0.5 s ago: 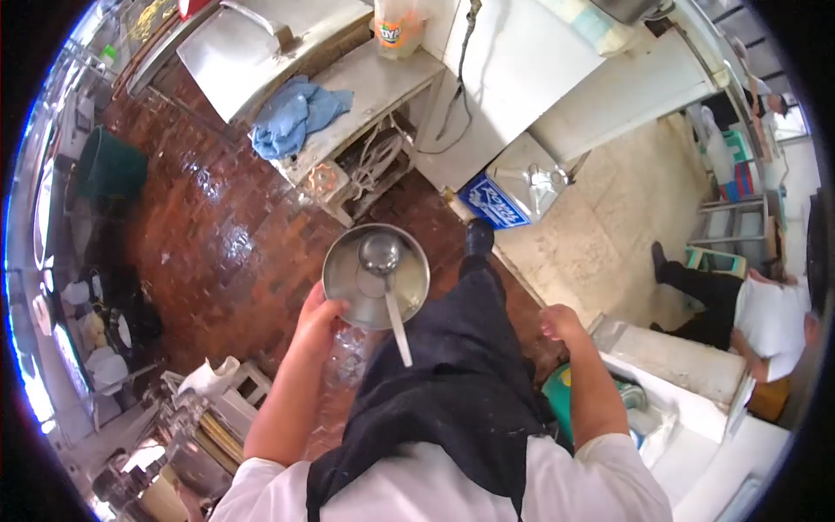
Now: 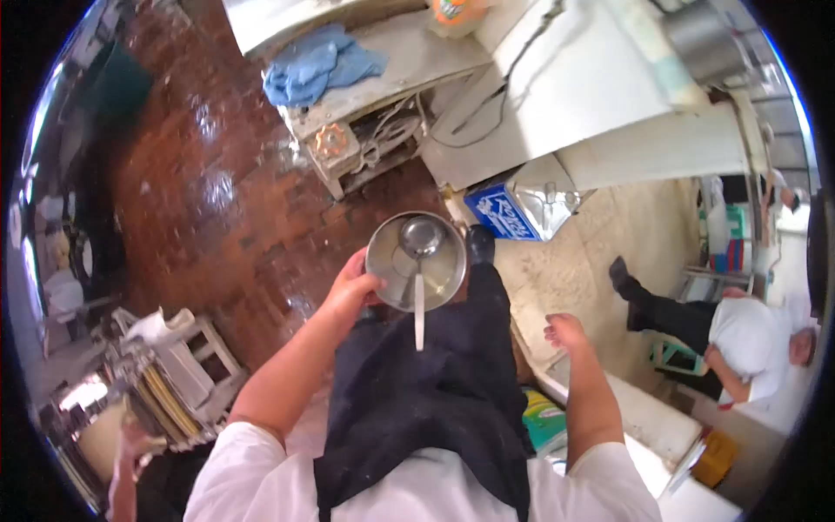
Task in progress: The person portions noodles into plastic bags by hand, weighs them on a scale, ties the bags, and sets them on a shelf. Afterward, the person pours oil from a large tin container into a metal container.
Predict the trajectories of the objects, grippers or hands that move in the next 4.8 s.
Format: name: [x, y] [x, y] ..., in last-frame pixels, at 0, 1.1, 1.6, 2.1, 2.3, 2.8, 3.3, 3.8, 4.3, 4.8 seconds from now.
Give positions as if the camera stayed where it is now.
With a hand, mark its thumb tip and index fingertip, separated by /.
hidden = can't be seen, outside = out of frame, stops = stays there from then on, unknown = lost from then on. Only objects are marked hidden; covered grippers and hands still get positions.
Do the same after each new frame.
round metal pot with ladle: [416, 261] [443, 229] [412, 251] [404, 246] [403, 247] [397, 250] stops
large blue Royal Ace oil tin: [524, 202] [504, 192] [462, 197] stops
left hand: [383, 284]/[382, 250] [428, 243]/[421, 224] [399, 264]/[391, 248] [390, 261]/[386, 244] [388, 261]/[384, 244] [382, 263]/[376, 248] [380, 259]/[375, 244] stops
right hand: [548, 316]/[546, 322] [539, 193]/[543, 199] [470, 248]/[472, 251] [459, 253]/[464, 254] [456, 257]/[463, 259] [444, 263]/[451, 263] [441, 269]/[447, 266] stops

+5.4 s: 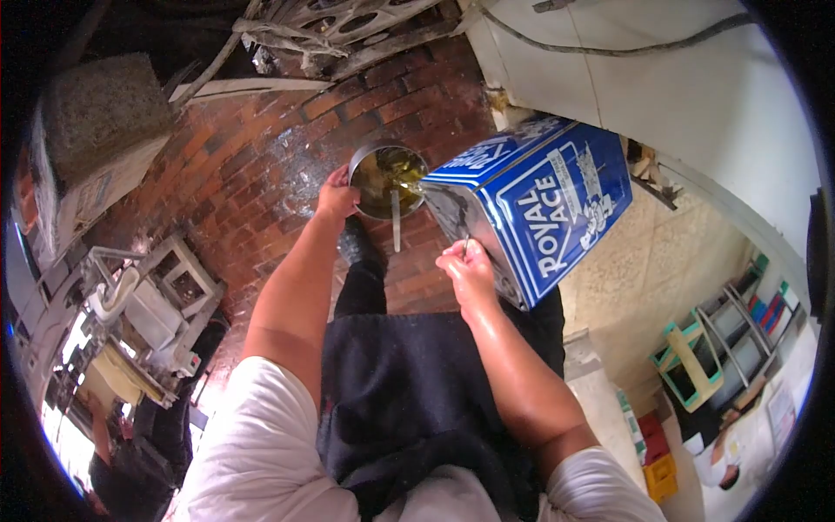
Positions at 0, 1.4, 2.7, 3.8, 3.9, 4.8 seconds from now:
round metal pot with ladle: [386, 180] [468, 178] [72, 351] hidden hidden hidden
large blue Royal Ace oil tin: [528, 206] [615, 218] hidden hidden hidden hidden
left hand: [359, 196]/[350, 166] [435, 189]/[423, 158] [69, 369]/[65, 321] unknown
right hand: [439, 260]/[451, 255] [604, 243]/[607, 225] [86, 394]/[89, 345] unknown

